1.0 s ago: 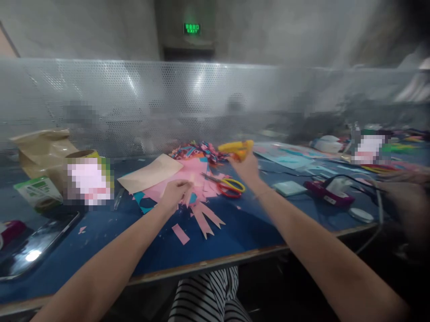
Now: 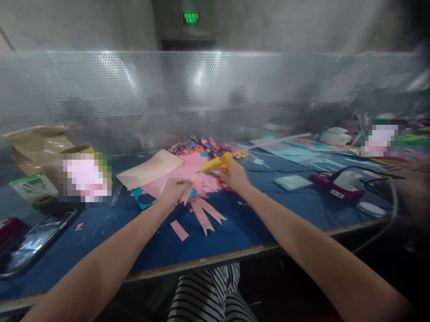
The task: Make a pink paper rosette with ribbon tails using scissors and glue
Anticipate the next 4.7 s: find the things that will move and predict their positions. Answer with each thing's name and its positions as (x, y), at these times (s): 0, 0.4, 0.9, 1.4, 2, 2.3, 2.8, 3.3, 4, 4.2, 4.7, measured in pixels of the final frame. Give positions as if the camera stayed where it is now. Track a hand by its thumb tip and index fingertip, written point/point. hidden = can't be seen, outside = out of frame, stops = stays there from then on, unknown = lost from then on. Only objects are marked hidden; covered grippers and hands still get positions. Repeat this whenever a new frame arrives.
yellow glue gun: (218, 163) (218, 162) (218, 160) (228, 164) (248, 172) stops
pink rosette with blue centre: (195, 199) (195, 199) (195, 199) (195, 199) (195, 199) (195, 199) (195, 199) (192, 197) (183, 167) (177, 163) (179, 172)
notched pink paper ribbon tail: (186, 192) (186, 192) (186, 191) (188, 190) (195, 191) (196, 191) (211, 184) (221, 176) (223, 165) stops
left hand: (193, 183)/(194, 188) (193, 183)/(193, 185) (193, 181)/(192, 183) (195, 179)/(194, 180) (200, 182)/(197, 185) (200, 182)/(197, 184) (194, 180)/(191, 178) (184, 184)/(180, 185) (173, 163)/(172, 164) (173, 167)/(176, 165) (177, 177)/(177, 176)

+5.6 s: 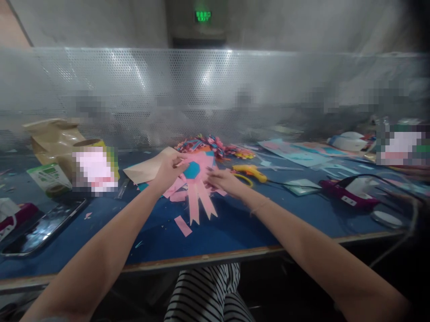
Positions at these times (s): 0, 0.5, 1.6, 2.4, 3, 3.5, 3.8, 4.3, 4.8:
pink rosette with blue centre: (193, 174) (193, 175) (198, 176) (201, 182) (204, 189) (205, 188) (205, 188) (204, 186) (226, 151)
left hand: (190, 165)/(188, 159) (190, 167)/(190, 161) (194, 167)/(194, 162) (198, 179)/(199, 177) (199, 183)/(201, 184) (200, 182)/(201, 185) (200, 182)/(200, 186) (199, 181)/(199, 185) (183, 157)/(183, 152)
right hand: (205, 178)/(203, 180) (202, 183)/(199, 184) (201, 179)/(209, 183) (214, 180)/(209, 180) (216, 185)/(207, 186) (216, 183)/(208, 185) (215, 184)/(207, 184) (216, 183)/(207, 183) (226, 161)/(228, 160)

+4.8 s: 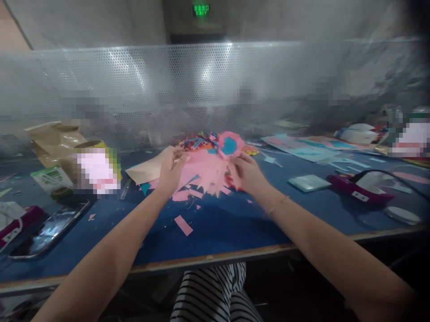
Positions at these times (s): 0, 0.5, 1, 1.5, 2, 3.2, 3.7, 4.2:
pink rosette with blue centre: (228, 148) (237, 152) (210, 181) (209, 188) (204, 196) stops
red and yellow scissors: (232, 180) (232, 180) (232, 180) (232, 180) (232, 176) (237, 173) (230, 169) hidden
notched pink paper ribbon tail: hidden hidden (228, 192) (228, 197) (226, 210) stops
left hand: (184, 156)/(184, 150) (180, 181)/(174, 176) (172, 183)/(174, 174) (171, 170)/(170, 175) (171, 174)/(171, 177) (170, 172)/(171, 175) (171, 171)/(173, 173) (177, 165)/(176, 167)
right hand: (229, 158)/(231, 158) (240, 156)/(240, 152) (215, 183)/(214, 169) (216, 190)/(210, 176) (232, 180)/(235, 177) (236, 177)/(241, 172) (226, 167)/(220, 164) unknown

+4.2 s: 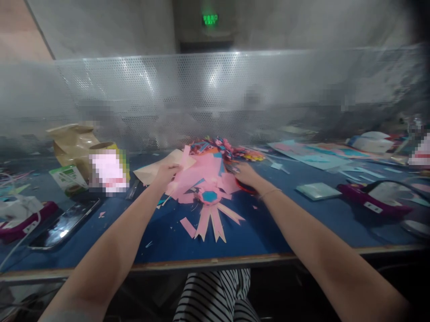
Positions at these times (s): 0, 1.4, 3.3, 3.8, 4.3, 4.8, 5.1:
red and yellow scissors: hidden (249, 179) hidden (229, 179) (222, 180) stops
small pink paper strip: (186, 156) (206, 180) (192, 175) (191, 172) (198, 182) stops
left hand: (184, 168)/(183, 169) (210, 183)/(204, 186) (190, 168)/(189, 166) (190, 166)/(190, 167) (196, 171)/(196, 171) stops

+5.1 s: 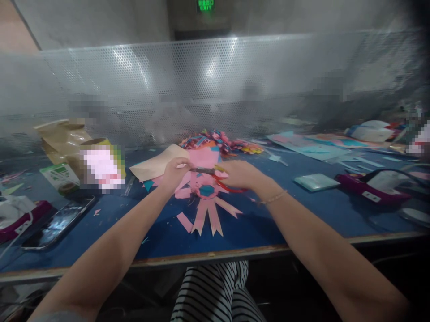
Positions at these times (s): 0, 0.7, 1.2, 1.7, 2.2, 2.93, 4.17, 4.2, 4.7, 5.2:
pink rosette with blue centre: (206, 193) (206, 193) (206, 193) (206, 193) (206, 193) (208, 193) (243, 151) (244, 151) (276, 138) (216, 189)
red and yellow scissors: (216, 173) (221, 172) (237, 169) (242, 173) (256, 172) stops
notched pink paper ribbon tail: (228, 207) (228, 207) (228, 207) (228, 207) (228, 207) (229, 208) hidden hidden (329, 172) (241, 202)
small pink paper strip: (193, 176) (190, 160) hidden hidden hidden hidden hidden hidden hidden hidden
left hand: (192, 165)/(192, 166) (190, 162)/(190, 163) (191, 176)/(191, 175) (195, 182)/(195, 180) (194, 188)/(196, 189) (178, 173)/(182, 170) (172, 169)/(179, 168) (172, 168)/(179, 168) (161, 175)/(167, 175) (167, 184)/(167, 184)
right hand: (218, 178)/(220, 174) (220, 177)/(224, 173) (234, 169)/(240, 168) (240, 172)/(236, 167) (227, 179)/(219, 171) (213, 183)/(210, 176) (243, 152)/(237, 150) (243, 152)/(237, 150) (264, 141)/(264, 135) (217, 178)/(212, 174)

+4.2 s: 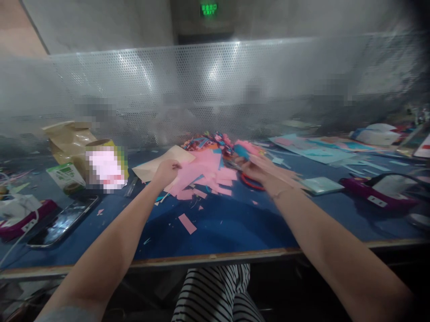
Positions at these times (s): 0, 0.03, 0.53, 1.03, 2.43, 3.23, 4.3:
pink rosette with blue centre: (246, 153) (247, 153) (279, 141) (218, 191) stops
notched pink paper ribbon tail: hidden hidden (333, 176) (244, 204) stops
left hand: (175, 170)/(182, 169) (174, 170)/(181, 169) (164, 176)/(169, 176) (170, 186)/(169, 185) (174, 164)/(171, 156) (212, 187)/(207, 190) (215, 180)/(216, 186)
right hand: (245, 154)/(240, 153) (245, 154)/(240, 153) (267, 143)/(267, 137) (219, 180)/(214, 176) (220, 173)/(217, 171) (209, 177)/(209, 178) (211, 178)/(214, 175)

